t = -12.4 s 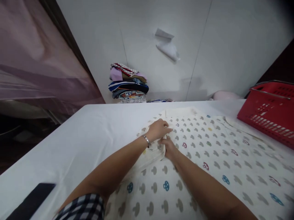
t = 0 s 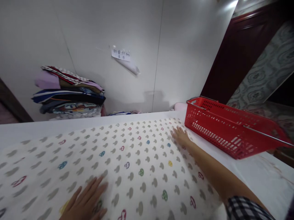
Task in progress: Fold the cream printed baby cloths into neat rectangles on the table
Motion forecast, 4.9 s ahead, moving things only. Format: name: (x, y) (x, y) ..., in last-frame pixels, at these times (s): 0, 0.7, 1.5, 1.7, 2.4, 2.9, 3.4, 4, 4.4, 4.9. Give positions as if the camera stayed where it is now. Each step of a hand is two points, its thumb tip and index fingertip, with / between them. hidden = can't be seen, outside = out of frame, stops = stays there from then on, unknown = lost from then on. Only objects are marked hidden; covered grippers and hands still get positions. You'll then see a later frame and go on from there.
cream mushroom-print baby cloth: (117, 166) (69, 210) (83, 195) (86, 189) (80, 219) (80, 218) (81, 212) (85, 206) (81, 211) (82, 214)
right hand: (173, 135)/(174, 130) (207, 173)/(204, 164) (227, 184)/(230, 193) (234, 189)/(232, 192) outside outside (185, 214)/(180, 210) (187, 217)/(178, 210) outside/(172, 219) outside

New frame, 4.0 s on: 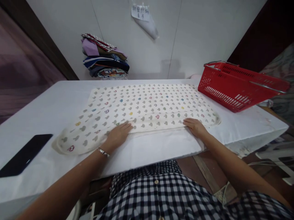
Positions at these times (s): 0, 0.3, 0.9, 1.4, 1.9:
left hand: (126, 132)/(133, 128) (135, 132)/(139, 130) (140, 135)/(140, 136) (154, 132)/(154, 133) (155, 129)/(156, 130)
right hand: (187, 126)/(182, 124) (182, 126)/(179, 124) (184, 128)/(180, 127) (184, 129)/(180, 128) (201, 122)/(198, 119)

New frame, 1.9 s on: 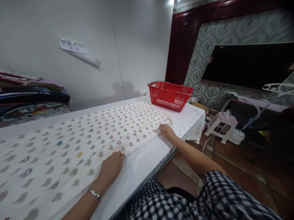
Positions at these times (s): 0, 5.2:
cream mushroom-print baby cloth: (90, 142) (108, 134)
left hand: (120, 160)/(122, 159) (130, 165)/(127, 168)
right hand: (161, 130)/(158, 129) (128, 146)/(123, 141)

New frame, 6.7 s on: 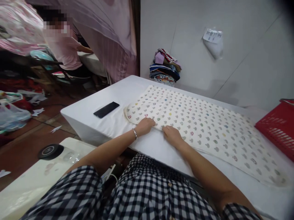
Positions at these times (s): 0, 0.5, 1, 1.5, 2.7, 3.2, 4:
cream mushroom-print baby cloth: (195, 122) (193, 122) (193, 120) (189, 119) (188, 118) stops
left hand: (151, 125)/(153, 127) (142, 120)/(145, 121) (130, 119)/(134, 120) (129, 121)/(128, 120) (136, 127)/(138, 128) (134, 128)/(138, 128) (137, 127)/(137, 128)
right hand: (165, 132)/(163, 132) (156, 126)/(154, 126) (153, 129)/(151, 130) (142, 126)/(143, 126) (141, 121)/(141, 124) (142, 127)/(138, 129) (141, 123)/(138, 125)

